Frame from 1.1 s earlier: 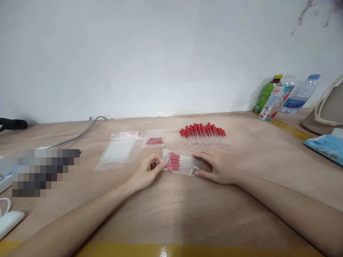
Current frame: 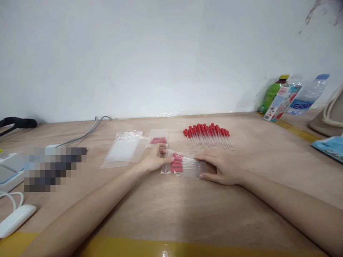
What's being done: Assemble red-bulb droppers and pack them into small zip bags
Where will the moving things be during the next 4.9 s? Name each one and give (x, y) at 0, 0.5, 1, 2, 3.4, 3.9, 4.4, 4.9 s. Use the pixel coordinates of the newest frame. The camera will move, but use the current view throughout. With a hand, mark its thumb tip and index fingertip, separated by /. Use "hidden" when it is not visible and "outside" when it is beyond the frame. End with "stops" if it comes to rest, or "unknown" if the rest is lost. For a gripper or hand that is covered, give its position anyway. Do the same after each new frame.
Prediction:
clear zip bag with droppers: (183, 166) (182, 165) (168, 136) (162, 137) stops
clear zip bag: (124, 149) (124, 149) (124, 149) (124, 148) (180, 165) stops
red-bulb dropper: hidden hidden hidden hidden (201, 131) (199, 129) (209, 147) (210, 147)
left hand: (175, 159)/(170, 148) (174, 162)/(174, 151) (158, 139)/(158, 130) (135, 148)/(134, 151) (172, 173)/(179, 163) stops
right hand: (203, 178)/(194, 159) (203, 177)/(194, 158) (203, 174)/(194, 156) (203, 175)/(195, 158) (196, 125)/(195, 124) (195, 120)/(195, 124) (218, 135)/(217, 138) (222, 136)/(220, 139)

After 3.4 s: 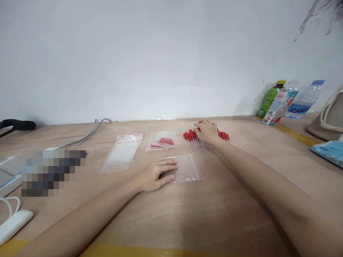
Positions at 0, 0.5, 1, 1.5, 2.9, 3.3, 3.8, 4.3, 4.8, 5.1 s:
clear zip bag: (181, 168) (181, 168) (181, 168) (182, 168) (185, 172) (188, 172) (188, 170) (191, 170) stops
red-bulb dropper: (201, 134) (199, 133) (210, 151) (210, 151) (190, 167) (190, 172) (190, 177) stops
left hand: (173, 177)/(180, 166) (174, 178)/(181, 166) (174, 178)/(179, 165) (174, 177)/(179, 165) (177, 180)/(184, 162) (173, 181)/(179, 166) (173, 180)/(181, 170) (173, 181)/(181, 173) stops
right hand: (196, 128)/(195, 128) (196, 124)/(196, 127) (219, 138)/(218, 142) (223, 140)/(221, 143) (204, 167)/(201, 166) (204, 173)/(200, 172) (203, 159)/(198, 157) (210, 167)/(217, 168) (198, 128)/(200, 127) (200, 123)/(201, 124)

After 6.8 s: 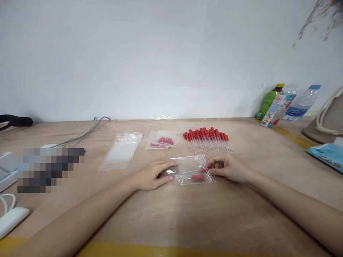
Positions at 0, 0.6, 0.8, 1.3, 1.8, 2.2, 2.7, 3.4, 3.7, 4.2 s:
red-bulb dropper: hidden hidden hidden (200, 136) (219, 150) (197, 163) (190, 167) stops
red-bulb dropper: hidden hidden hidden hidden hidden hidden hidden hidden (203, 135) (217, 150)
left hand: (172, 179)/(180, 164) (171, 179)/(181, 170) (172, 178)/(181, 171) (171, 178)/(181, 171) (172, 179)/(181, 171) (172, 179)/(180, 164) (172, 179)/(180, 164) (172, 180)/(181, 167) stops
right hand: (207, 171)/(206, 169) (207, 153)/(207, 155) (206, 138)/(205, 140) (196, 130)/(196, 130) (224, 133)/(226, 135) (210, 159)/(211, 159) (201, 165)/(200, 168) (202, 132)/(202, 130) (199, 129)/(200, 129) (225, 134)/(227, 135)

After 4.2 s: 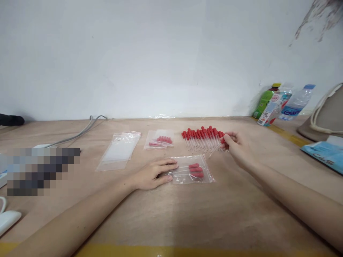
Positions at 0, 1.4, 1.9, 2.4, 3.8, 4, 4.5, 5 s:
red-bulb dropper: (216, 148) (202, 158) (194, 166) (186, 164) stops
red-bulb dropper: hidden hidden hidden hidden (216, 150) (210, 150) (199, 158) (192, 162)
right hand: (223, 133)/(226, 133) (213, 151)/(214, 151) (204, 165)/(200, 164) (204, 157)/(202, 159) (225, 137)/(227, 140) (221, 142)/(223, 144) (210, 156)/(210, 155) (204, 160)/(200, 157)

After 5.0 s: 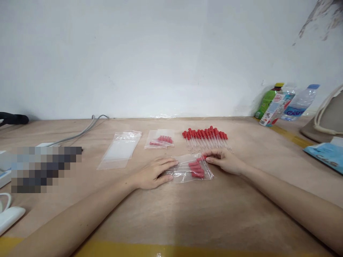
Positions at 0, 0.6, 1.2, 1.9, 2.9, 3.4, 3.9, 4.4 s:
clear zip bag: (190, 168) (188, 168) (189, 168) (189, 166) (137, 124) (144, 139) stops
clear zip bag: (119, 151) (119, 151) (119, 151) (119, 151) (119, 151) (119, 151) (118, 152) (172, 169)
red-bulb dropper: (192, 161) (187, 161) (185, 160) hidden hidden hidden hidden hidden
left hand: (172, 178)/(180, 163) (172, 178)/(180, 161) (172, 177)/(180, 161) (172, 169)/(174, 152) (137, 127)/(138, 124) (131, 145)/(132, 138) (120, 148)/(119, 150) (168, 177)/(179, 164)
right hand: (205, 160)/(201, 157) (201, 159)/(197, 160) (197, 156)/(199, 160) (199, 158)/(203, 147) (203, 157)/(202, 150) (202, 158)/(201, 151) (202, 159)/(201, 153) (200, 164)/(199, 160)

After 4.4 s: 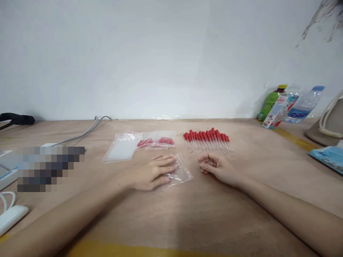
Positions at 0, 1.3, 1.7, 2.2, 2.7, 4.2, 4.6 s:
clear zip bag: (173, 171) (184, 172) (186, 172) (186, 171) (189, 171) (192, 172) (192, 171)
red-bulb dropper: hidden (209, 139) (209, 157) (198, 169) (194, 171) (193, 178) (193, 178)
red-bulb dropper: hidden hidden hidden hidden hidden (220, 142) (207, 161)
left hand: (169, 179)/(180, 166) (175, 186)/(185, 173) (177, 186)/(188, 171) (177, 186)/(185, 165) (175, 184)/(182, 168) (174, 184)/(184, 176) (174, 184)/(185, 172)
right hand: (201, 166)/(200, 162) (211, 125)/(211, 128) (218, 143)/(219, 149) (208, 171)/(209, 166) (205, 173)/(204, 172) (222, 124)/(222, 126) (216, 147)/(217, 153)

